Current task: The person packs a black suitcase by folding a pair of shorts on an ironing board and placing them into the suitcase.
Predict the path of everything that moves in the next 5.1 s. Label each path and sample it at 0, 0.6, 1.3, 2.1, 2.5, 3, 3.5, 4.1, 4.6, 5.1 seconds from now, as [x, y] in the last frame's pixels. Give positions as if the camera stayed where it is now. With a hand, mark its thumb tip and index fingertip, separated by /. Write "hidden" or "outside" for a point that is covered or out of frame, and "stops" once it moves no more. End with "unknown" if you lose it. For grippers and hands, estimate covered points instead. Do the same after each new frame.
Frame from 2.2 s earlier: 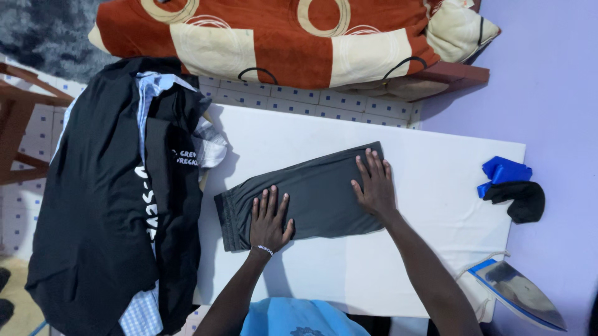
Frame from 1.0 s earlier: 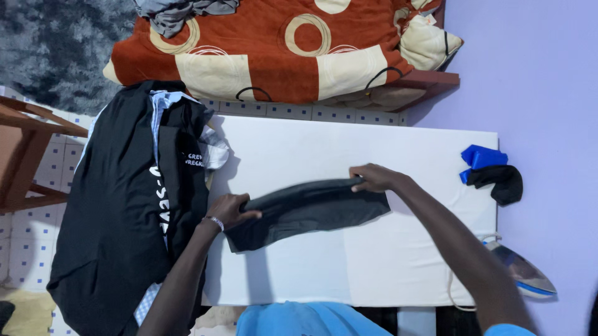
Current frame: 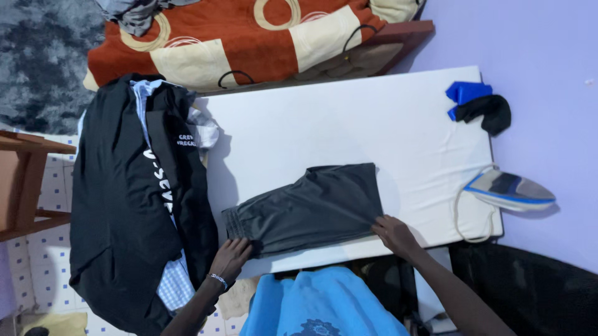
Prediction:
dark grey shorts: [308, 211] [305, 218] [308, 225] [306, 230] stops
left hand: [240, 261]/[249, 247] [260, 266]/[263, 254] [293, 200]/[310, 200] [309, 210]/[305, 217] [307, 209]/[303, 217] [303, 210]/[301, 218] [303, 215]/[299, 212] [287, 219]/[273, 198] [269, 231]/[256, 210] [265, 236]/[253, 212]
right hand: [378, 234]/[374, 229] [378, 234]/[370, 221] [313, 198]/[308, 189] [358, 194]/[359, 200] [369, 196]/[371, 195] [369, 190]/[378, 189] [350, 207]/[355, 193] [325, 228]/[317, 211] [358, 219]/[364, 196] [362, 219]/[368, 195]

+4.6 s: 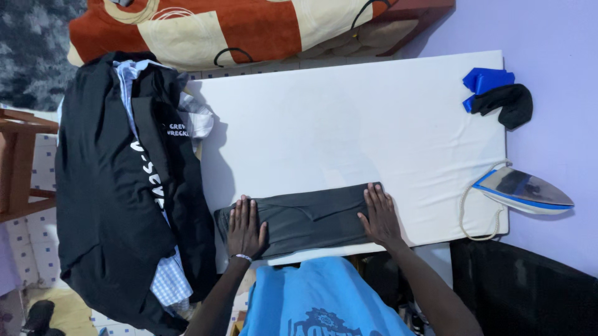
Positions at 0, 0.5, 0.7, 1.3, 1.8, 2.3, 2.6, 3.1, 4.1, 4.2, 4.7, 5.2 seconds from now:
dark grey shorts: [306, 221] [307, 223] [308, 222] [305, 215] [308, 215] [306, 220] [313, 218] [319, 226] [308, 224] [312, 225] [312, 224] [314, 219]
left hand: [264, 223]/[251, 201] [259, 228]/[248, 203] [260, 228]/[249, 203] [245, 234]/[220, 225] [248, 235]/[233, 237] [243, 239]/[236, 242] [246, 237]/[237, 235] [254, 231]/[244, 223] [253, 247]/[245, 215] [256, 249]/[247, 216] [279, 247]/[270, 216] [272, 234]/[266, 209]
right hand: [359, 214]/[367, 190] [363, 214]/[371, 190] [363, 215]/[371, 190] [374, 220]/[389, 209] [371, 226]/[377, 229] [380, 235]/[391, 229] [388, 236]/[401, 228] [295, 220]/[294, 204] [268, 201]/[260, 201] [269, 201]/[258, 206] [277, 230]/[283, 220] [292, 221]/[303, 205]

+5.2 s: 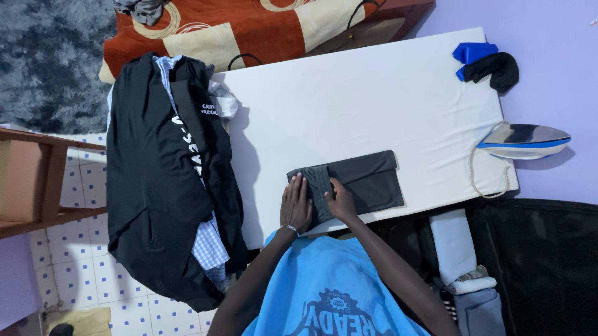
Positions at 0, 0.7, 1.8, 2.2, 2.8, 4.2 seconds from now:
left hand: [310, 201]/[303, 178] [316, 203]/[312, 178] [291, 172]/[294, 172] [286, 168]/[287, 165] [321, 196]/[319, 173] [315, 197]/[310, 199]
right hand: [325, 193]/[332, 179] [316, 200]/[320, 177] [310, 233]/[304, 225] [311, 234]/[306, 225] [323, 204]/[333, 179] [323, 198]/[320, 190]

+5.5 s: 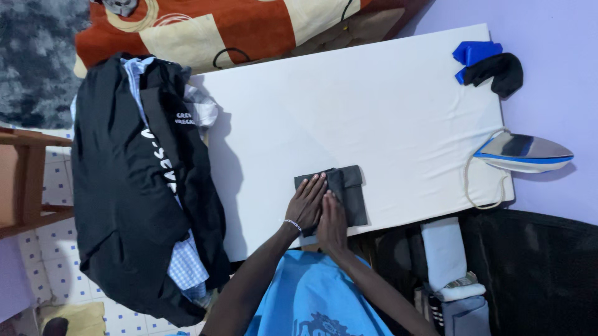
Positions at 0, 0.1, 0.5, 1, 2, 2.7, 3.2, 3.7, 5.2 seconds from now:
left hand: [321, 203]/[324, 180] [321, 203]/[325, 180] [321, 206]/[329, 182] [330, 205]/[338, 175] [315, 184]/[299, 178] [312, 189]/[321, 177] [307, 189]/[327, 178] [313, 194]/[311, 186] [315, 196]/[322, 176]
right hand: [321, 214]/[327, 194] [318, 218]/[325, 197] [316, 218]/[323, 198] [315, 238]/[324, 217] [300, 231]/[321, 217] [326, 233]/[332, 218] [336, 233]/[342, 219] [350, 220]/[350, 214] [324, 206]/[334, 183]

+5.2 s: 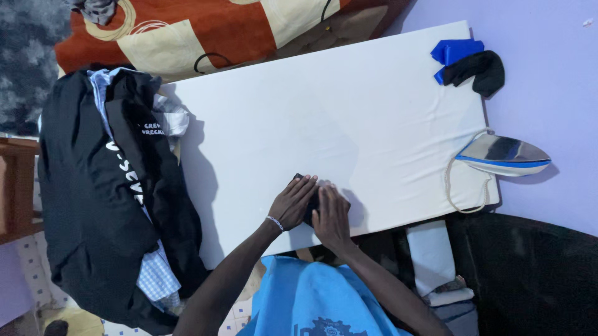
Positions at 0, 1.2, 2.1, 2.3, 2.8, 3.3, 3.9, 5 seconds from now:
dark grey shorts: [315, 202] [318, 205] [307, 208] [299, 207] [269, 227] [258, 234] [266, 245] [320, 309]
left hand: [306, 202]/[313, 181] [307, 208]/[307, 179] [286, 194]/[282, 196] [280, 192]/[277, 193] [250, 209]/[253, 203] [238, 218]/[253, 202] [244, 231]/[261, 227] [307, 292]/[322, 286]
right hand: [315, 212]/[324, 189] [309, 230]/[322, 205] [319, 227]/[321, 235] [313, 226]/[318, 230] [289, 250]/[289, 250] [272, 259]/[274, 247] [274, 273]/[283, 249] [329, 325]/[330, 318]

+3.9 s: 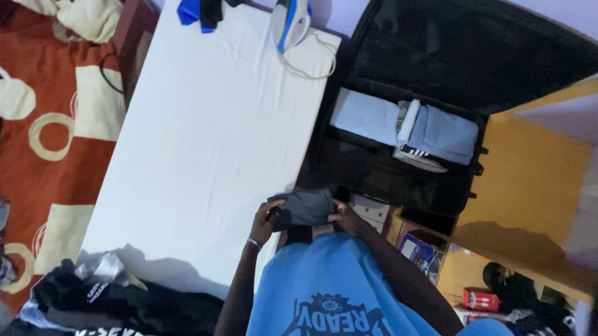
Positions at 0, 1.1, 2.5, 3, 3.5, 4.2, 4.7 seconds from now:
dark grey shorts: [302, 209] [385, 209] [403, 158] [409, 179] [408, 182] [403, 177] [392, 175]
left hand: [276, 216]/[283, 202] [363, 208]/[369, 194] [395, 173]/[382, 159] [400, 168]/[401, 166] [402, 175]/[406, 168] [397, 187]/[397, 168] [392, 185]/[390, 168]
right hand: [327, 220]/[319, 200] [402, 212]/[401, 208] [412, 146]/[416, 138] [419, 183]/[428, 184] [416, 186]/[424, 178] [415, 174]/[420, 165] [397, 191]/[396, 184]

